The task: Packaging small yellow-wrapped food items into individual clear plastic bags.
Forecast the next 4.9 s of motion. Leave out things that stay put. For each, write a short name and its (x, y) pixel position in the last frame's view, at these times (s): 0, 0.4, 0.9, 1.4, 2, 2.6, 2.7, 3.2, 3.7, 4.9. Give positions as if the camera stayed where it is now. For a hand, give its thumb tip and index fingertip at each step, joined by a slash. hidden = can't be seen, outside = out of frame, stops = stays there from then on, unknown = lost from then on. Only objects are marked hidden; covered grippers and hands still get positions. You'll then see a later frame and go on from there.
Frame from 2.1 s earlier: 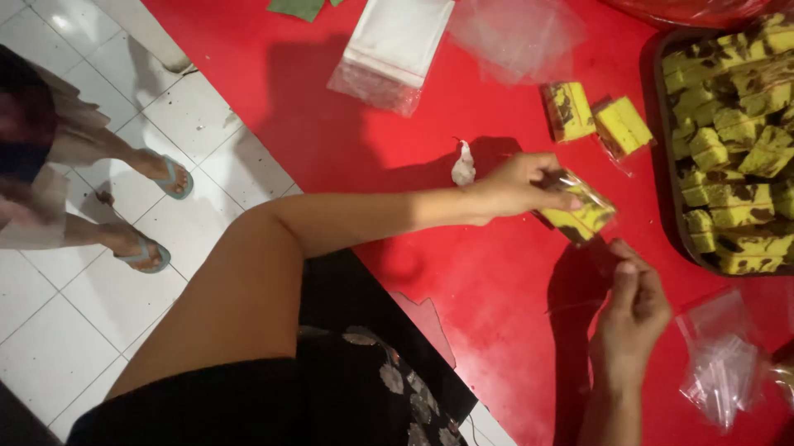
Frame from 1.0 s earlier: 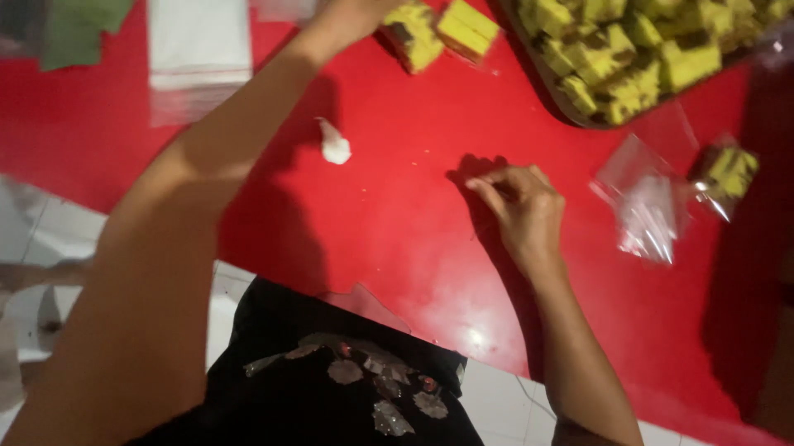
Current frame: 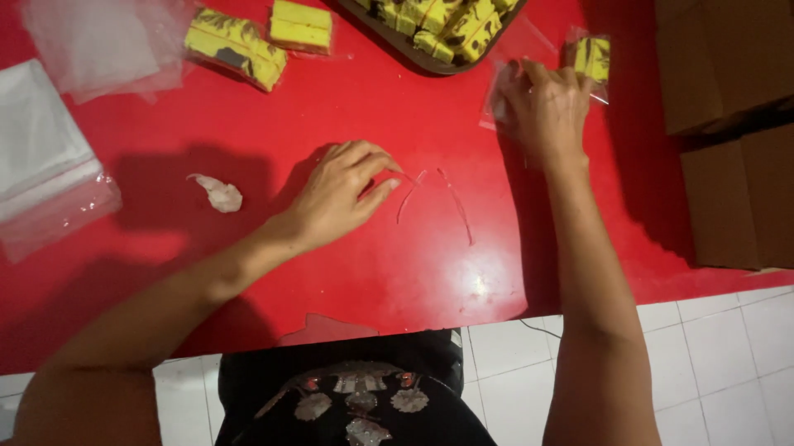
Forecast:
small clear self-seal plastic bag: (519, 77) (502, 96) (420, 115) (397, 113) (404, 134) (397, 149) (399, 149) (399, 147) (399, 165) (433, 141)
left hand: (395, 179)/(397, 170) (414, 158)/(418, 135) (397, 128)/(392, 138) (388, 123)/(406, 136) (397, 135)/(404, 129) (381, 142)/(369, 150) (375, 142)/(363, 151) (380, 150)/(367, 146) (390, 146)/(394, 138) (409, 154)/(407, 166)
right hand: (508, 86)/(522, 68) (498, 108)/(495, 112) (471, 123)/(464, 119) (378, 155)/(394, 127) (399, 135)/(395, 133) (413, 137)/(426, 139) (418, 136)/(429, 137) (414, 135)/(427, 133) (395, 141)/(390, 138) (451, 127)/(451, 121)

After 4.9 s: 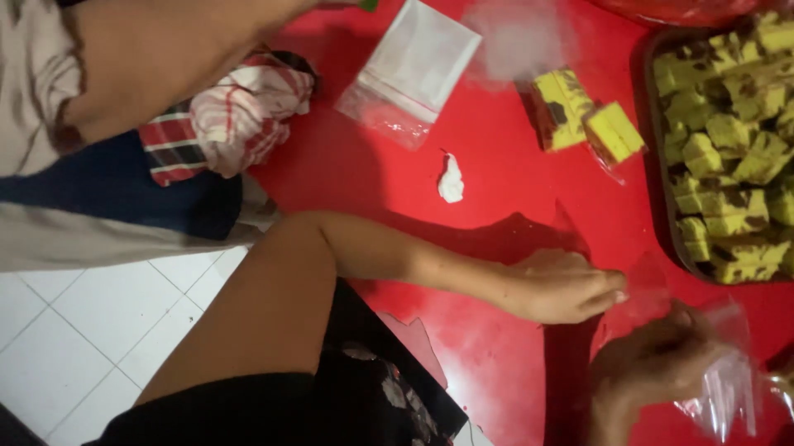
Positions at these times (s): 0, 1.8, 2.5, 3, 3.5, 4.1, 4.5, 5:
small clear self-seal plastic bag: (635, 304) (611, 287) (601, 292) (612, 302) (636, 308) (610, 302) (608, 288) (663, 270)
right hand: (695, 326)/(685, 314) (715, 314)/(696, 302) (688, 298)/(670, 301) (711, 296)/(689, 292) (765, 303)/(747, 263) (654, 280)/(650, 282) (650, 280)/(643, 283) (682, 287)/(663, 291)

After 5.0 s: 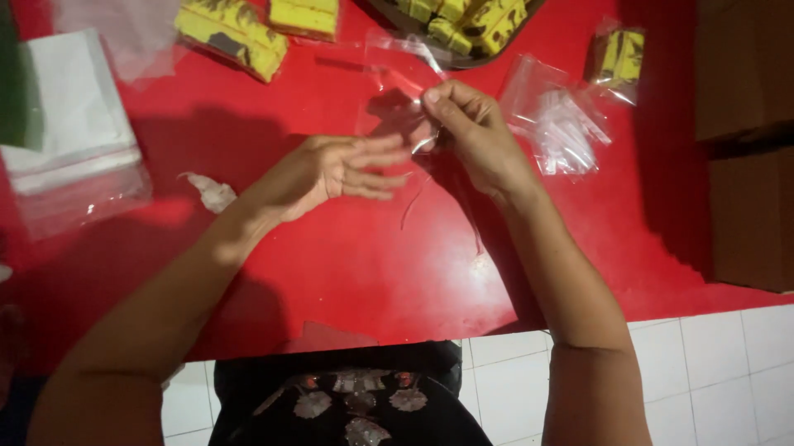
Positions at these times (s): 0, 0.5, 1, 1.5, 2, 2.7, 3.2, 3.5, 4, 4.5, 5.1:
small clear self-seal plastic bag: (399, 99) (372, 125) (374, 121) (375, 120) (374, 119) (377, 119) (362, 94) stops
yellow cake slice with dark brown patch: (619, 57) (619, 57) (612, 52) (620, 55) (645, 36) (545, 90) (417, 144) (414, 142) (412, 150) (398, 200) (397, 153)
wide clear plastic bag: (617, 63) (617, 63) (610, 52) (619, 58) (647, 40) (549, 104) (420, 147) (417, 145) (417, 152) (401, 195) (395, 154)
left hand: (369, 144)/(400, 143) (354, 110)/(382, 104) (351, 111)/(377, 100) (354, 113)/(381, 101) (364, 132)/(378, 101) (388, 155)/(368, 95) (402, 152)/(402, 118) (393, 143)/(390, 112) (380, 129)/(396, 114) (411, 167)/(426, 166) (354, 109)/(364, 103)
right hand: (427, 97)/(423, 113) (484, 101)/(495, 86) (595, 50)/(613, 19) (618, 44)/(647, 38) (678, 44)/(639, 36) (578, 95)/(532, 75) (462, 139)/(468, 116) (451, 145)/(462, 133) (456, 140)/(466, 136) (418, 177)/(420, 178) (434, 157)/(462, 136)

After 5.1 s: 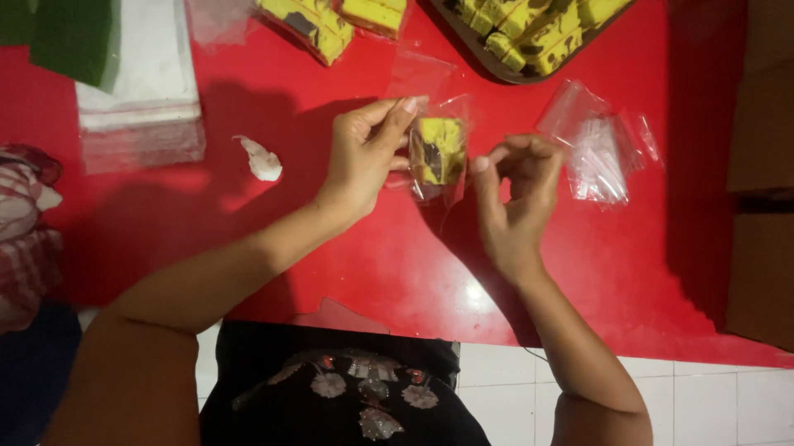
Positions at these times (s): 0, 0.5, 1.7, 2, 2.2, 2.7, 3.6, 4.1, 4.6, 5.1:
yellow cake slice with dark brown patch: (440, 151) (427, 136) (429, 144) (423, 149) (417, 154) (429, 165) (443, 157) (530, 114) (527, 111) (561, 109)
wide clear plastic bag: (439, 151) (435, 137) (437, 143) (435, 150) (428, 156) (432, 160) (438, 137) (267, 50) (206, 78) (214, 79)
left hand: (414, 101)/(422, 98) (399, 88)/(412, 90) (405, 109)/(436, 95) (407, 115)/(428, 117) (406, 111)/(426, 123) (428, 131)/(449, 116) (420, 122)/(407, 147) (165, 24)/(189, 69) (164, 58)/(136, 25) (423, 116)/(370, 86)
right hand: (482, 157)/(513, 142) (445, 161)/(446, 169) (483, 160)/(478, 139) (475, 168)/(474, 137) (462, 177)/(457, 140) (432, 181)/(433, 139) (454, 173)/(442, 147) (538, 129)/(536, 153) (543, 123)/(537, 135) (579, 120)/(565, 113)

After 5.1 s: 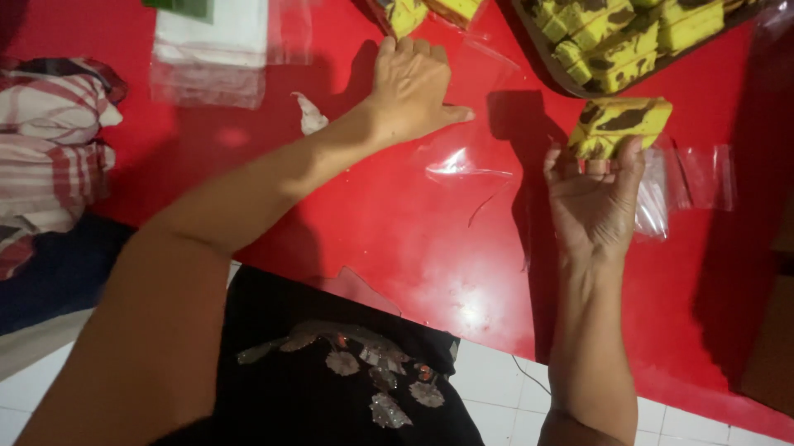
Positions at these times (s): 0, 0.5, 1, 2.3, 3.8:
small clear self-seal plastic bag: (471, 114) (479, 126) (455, 153) (436, 173) (446, 160)
yellow cake slice with dark brown patch: (618, 128) (578, 137) (484, 152) (480, 131) (466, 132)
left hand: (473, 112)/(426, 74) (471, 110)/(475, 99) (458, 127)/(471, 150) (446, 112)/(465, 155) (449, 108)/(473, 130)
right hand: (636, 142)/(620, 134) (589, 151)/(587, 126) (490, 163)/(503, 135) (486, 123)/(478, 94) (469, 129)/(470, 103)

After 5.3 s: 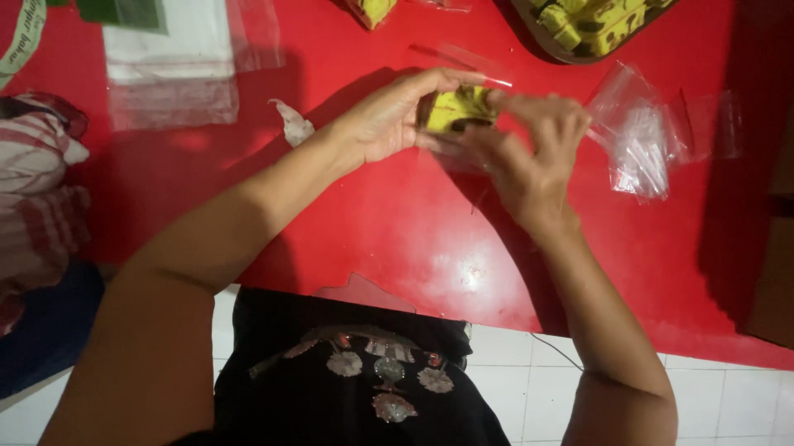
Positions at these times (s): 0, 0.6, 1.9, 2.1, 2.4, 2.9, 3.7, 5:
small clear self-seal plastic bag: (462, 114) (469, 108) (474, 106) (472, 108) (463, 120) (462, 124) (472, 128) (462, 135)
yellow cake slice with dark brown patch: (459, 111) (467, 109) (469, 107) (468, 108) (458, 125) (460, 129) (467, 136) (459, 141)
left hand: (459, 86)/(478, 87) (457, 76)/(486, 75) (472, 104)/(482, 76) (472, 92)/(479, 91) (467, 101)/(482, 85) (454, 118)/(462, 127) (478, 104)/(500, 92) (469, 114)/(488, 102)
right hand: (460, 138)/(481, 129) (479, 102)/(508, 77) (522, 90)/(540, 71) (567, 72)/(571, 86) (495, 85)/(502, 87) (485, 71)/(492, 90) (569, 101)/(574, 100) (498, 117)/(495, 88)

